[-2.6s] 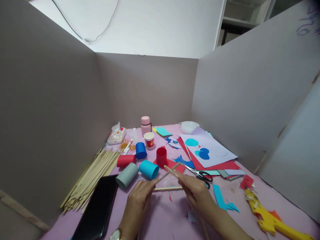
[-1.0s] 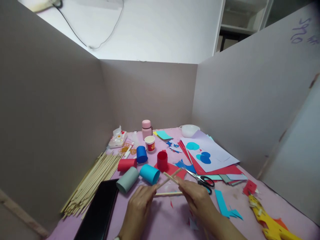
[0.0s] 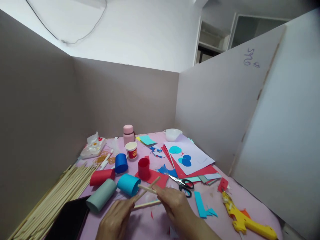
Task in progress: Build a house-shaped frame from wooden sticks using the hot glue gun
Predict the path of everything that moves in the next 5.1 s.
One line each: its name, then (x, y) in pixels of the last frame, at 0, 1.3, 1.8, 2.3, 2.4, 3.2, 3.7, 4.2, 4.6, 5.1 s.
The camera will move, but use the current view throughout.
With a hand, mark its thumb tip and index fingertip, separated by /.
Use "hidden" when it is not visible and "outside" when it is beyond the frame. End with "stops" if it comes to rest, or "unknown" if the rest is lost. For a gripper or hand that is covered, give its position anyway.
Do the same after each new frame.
wooden stick: (143, 192) (136, 210) (91, 180) hidden hidden hidden hidden hidden hidden hidden
wooden stick: (156, 192) (171, 200) hidden hidden hidden hidden hidden hidden hidden hidden
wooden stick: (149, 204) (149, 204) (149, 204) (149, 204) (149, 204) (149, 204) (149, 204) (152, 206) (152, 205) (155, 200)
left hand: (133, 212)/(138, 197) (127, 230)/(136, 220) (84, 216)/(93, 203) (45, 227)/(45, 222) (48, 225)/(44, 223) (39, 227)/(44, 218) (52, 211)/(48, 201) (121, 213)/(124, 206) (125, 211)/(126, 211) (126, 217)/(126, 209)
right hand: (161, 198)/(150, 188) (170, 202)/(166, 196) unknown

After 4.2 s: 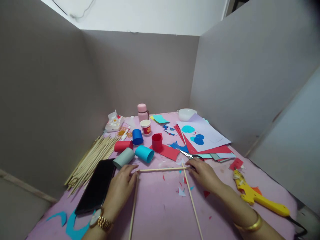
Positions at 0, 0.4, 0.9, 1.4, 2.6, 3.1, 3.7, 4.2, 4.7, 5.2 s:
wooden stick: (134, 209) (134, 209) (134, 209) (134, 209) hidden hidden (134, 223) (133, 211) (134, 205) (135, 198)
wooden stick: (193, 201) (193, 201) (193, 201) (193, 201) (199, 202) (200, 200) (201, 206) (197, 199) (195, 196) (194, 194)
left hand: (137, 171)/(139, 167) (140, 170)/(142, 171) (141, 174)/(141, 169) outside unknown
right hand: (191, 168)/(185, 166) (188, 167)/(185, 169) (193, 164)/(190, 165) (216, 228)/(215, 234) outside/(208, 236) outside/(210, 238) (210, 194)/(203, 186) (186, 165)/(182, 167) (183, 162)/(180, 165) (186, 165)/(182, 160)

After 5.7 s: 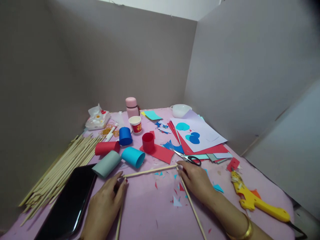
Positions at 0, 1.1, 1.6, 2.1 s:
wooden stick: (120, 217) outside stops
wooden stick: (191, 203) (199, 217) stops
left hand: (125, 181)/(123, 173) outside unknown
right hand: (181, 170)/(177, 164) outside outside (217, 220)/(215, 222)

